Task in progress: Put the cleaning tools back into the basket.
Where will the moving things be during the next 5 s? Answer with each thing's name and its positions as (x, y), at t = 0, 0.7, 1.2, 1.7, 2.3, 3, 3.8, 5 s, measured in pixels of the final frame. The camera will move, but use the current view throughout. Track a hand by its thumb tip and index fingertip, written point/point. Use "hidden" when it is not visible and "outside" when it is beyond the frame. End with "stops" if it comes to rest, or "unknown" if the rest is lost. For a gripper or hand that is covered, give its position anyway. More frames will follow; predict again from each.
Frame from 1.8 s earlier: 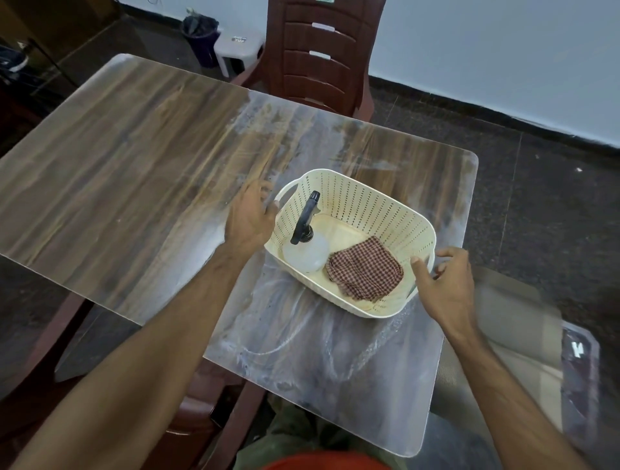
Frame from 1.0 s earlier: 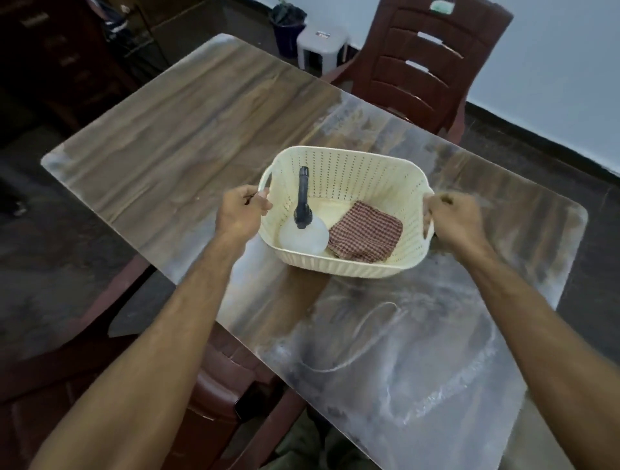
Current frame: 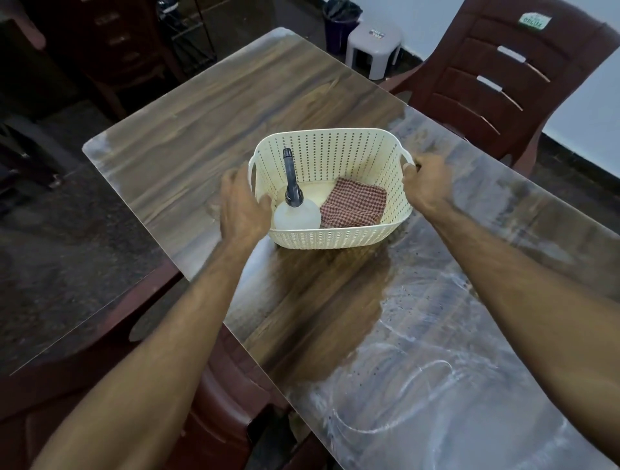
white spray bottle with black trigger: (295, 204) (294, 186) (265, 191) (261, 220) (299, 342) (358, 447) outside outside
red checkered cloth: (353, 204) (353, 204) (334, 208) (347, 201) (429, 206) (551, 355) outside outside
left hand: (264, 194)/(254, 170) (298, 176)/(289, 171) (268, 171)/(265, 173) (260, 203)/(259, 204) (324, 313)/(303, 303) (399, 400)/(371, 384) outside/(475, 447) outside/(462, 462)
right hand: (409, 163)/(405, 171) (378, 178)/(376, 162) (342, 219)/(339, 207) (338, 194)/(340, 190) (453, 185)/(423, 182) (596, 346)/(559, 326) outside outside

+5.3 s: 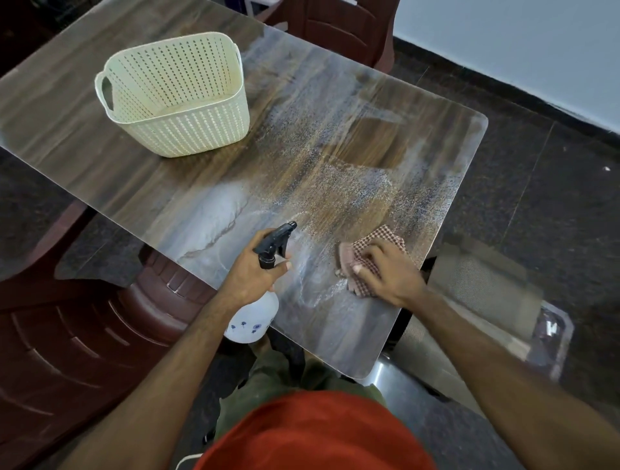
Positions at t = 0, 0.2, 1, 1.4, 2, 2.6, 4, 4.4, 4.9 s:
white spray bottle with black trigger: (258, 293) (258, 282) (258, 231) (252, 211) (222, 198) (196, 185) (156, 236) (145, 264) (139, 280)
red checkered cloth: (369, 259) (372, 257) (404, 214) (359, 212) (324, 184) (313, 146) (255, 214) (292, 212) (279, 253)
left hand: (290, 260)/(283, 230) (288, 250)/(279, 220) (281, 196)/(272, 182) (274, 176)/(266, 161) (243, 165)/(239, 153) (213, 153)/(212, 148) (167, 198)/(163, 196) (151, 223)/(151, 224) (140, 236)/(139, 234)
right hand: (358, 264)/(366, 259) (359, 261)/(366, 244) (398, 208)/(410, 191) (336, 214)/(355, 188) (304, 184)/(323, 162) (293, 142)/(312, 124) (238, 222)/(245, 196) (273, 218)/(283, 193) (264, 266)/(262, 236)

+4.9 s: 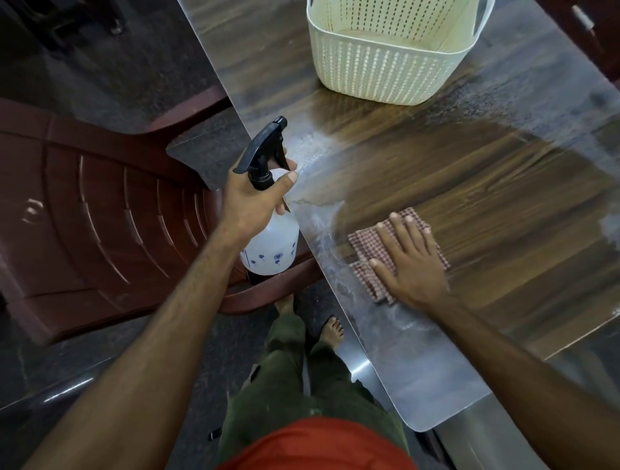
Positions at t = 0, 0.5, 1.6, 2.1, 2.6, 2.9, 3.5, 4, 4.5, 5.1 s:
white spray bottle with black trigger: (267, 215) (260, 224) (265, 241) (312, 253) (337, 263) (324, 275) (338, 294) (368, 313) (380, 326) (378, 321)
red checkered cloth: (395, 255) (343, 235) (383, 228) (437, 288) (387, 318) (438, 314) (460, 357) (423, 388) (456, 371) (483, 363)
left hand: (292, 171)/(290, 168) (281, 181)/(280, 178) (291, 200)/(291, 190) (344, 216)/(344, 212) (377, 235)/(376, 228) (367, 250)/(366, 236) (387, 278)/(387, 259) (422, 299)/(432, 281) (431, 313)/(444, 297) (430, 308)/(443, 297)
right hand: (375, 259)/(383, 225) (321, 243)/(328, 208) (364, 230)/(377, 199) (417, 290)/(428, 258) (365, 324)/(381, 289) (420, 306)/(444, 281) (441, 348)/(466, 321) (402, 385)/(426, 355) (436, 362)/(469, 342) (471, 353)/(500, 337)

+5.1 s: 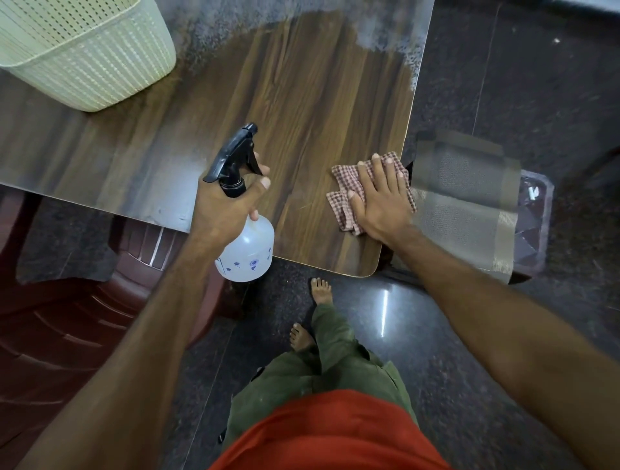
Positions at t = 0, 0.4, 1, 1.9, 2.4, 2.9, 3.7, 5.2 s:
white spray bottle with black trigger: (242, 220) (248, 199) (272, 130) (288, 63) (285, 52) (270, 47) (242, 62) (197, 24)
red checkered cloth: (369, 192) (357, 223) (360, 169) (398, 55) (361, 69) (352, 23) (307, 37) (259, 28)
left hand: (263, 178)/(260, 162) (271, 157)/(265, 141) (296, 90)/(291, 76) (308, 28)/(304, 15) (304, 15)/(300, 4) (288, 10)/(286, 2) (257, 23)/(255, 21) outside
right hand: (353, 192)/(365, 166) (340, 229)/(348, 199) (344, 173)/(350, 147) (385, 49)/(396, 33) (346, 70)/(350, 54) (334, 19)/(345, 2) (290, 38)/(298, 24) (242, 37)/(248, 17)

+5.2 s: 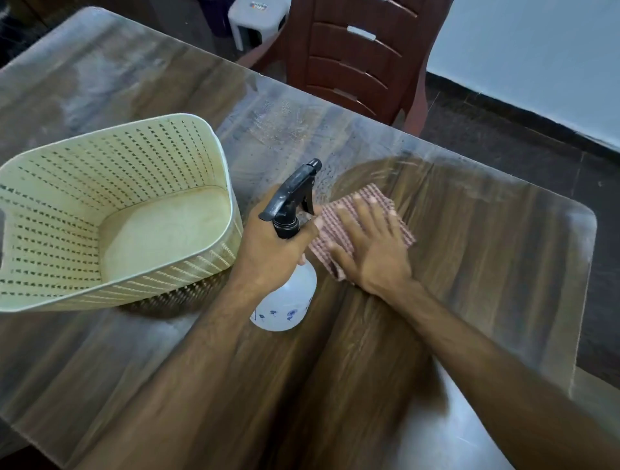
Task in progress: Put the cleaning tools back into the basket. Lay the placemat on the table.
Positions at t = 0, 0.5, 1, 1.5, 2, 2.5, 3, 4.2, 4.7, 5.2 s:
white spray bottle with black trigger: (285, 266) (287, 277) (275, 298) (270, 334) (254, 434) outside outside (70, 240) (55, 251) (55, 251)
red checkered cloth: (356, 230) (370, 156) (367, 173) (309, 221) (331, 261) (316, 232) (79, 138) (157, 230) (171, 225) (171, 225)
left hand: (317, 218)/(308, 211) (321, 236)/(317, 218) (311, 254)/(308, 231) (307, 282)/(301, 260) (286, 356)/(278, 326) (95, 404)/(90, 367) outside (97, 244)/(67, 202) outside (372, 379)/(366, 324)
right hand: (332, 242)/(343, 207) (342, 158)/(362, 135) (340, 177)/(356, 152) (281, 258)/(287, 222) (315, 269)/(314, 247) (319, 228)/(310, 210) (69, 120)/(84, 111) (131, 222)/(157, 209) (109, 213)/(133, 190) (423, 374)/(420, 333)

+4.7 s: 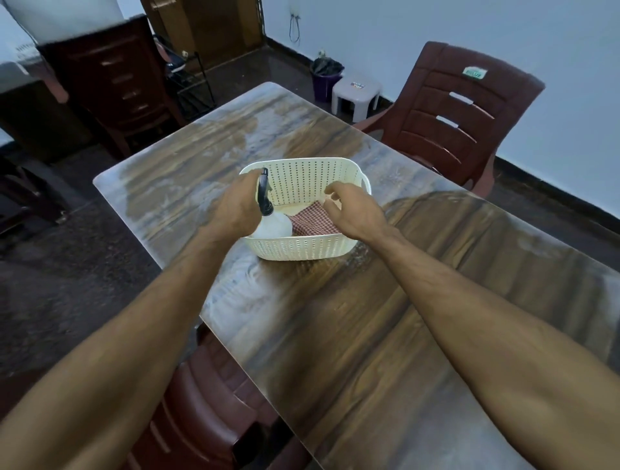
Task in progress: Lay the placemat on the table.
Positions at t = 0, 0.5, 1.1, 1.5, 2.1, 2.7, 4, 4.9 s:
grey-beige woven placemat: outside outside outside outside outside outside (444, 386) (439, 361)
left hand: (251, 203)/(260, 180) (460, 290)/(459, 266) outside outside outside/(517, 453) outside/(542, 456) (392, 324)/(388, 308) (389, 367)/(373, 330)
right hand: (324, 198)/(328, 190) (484, 303)/(483, 288) outside outside outside outside (530, 411)/(539, 418) (501, 405)/(512, 398)

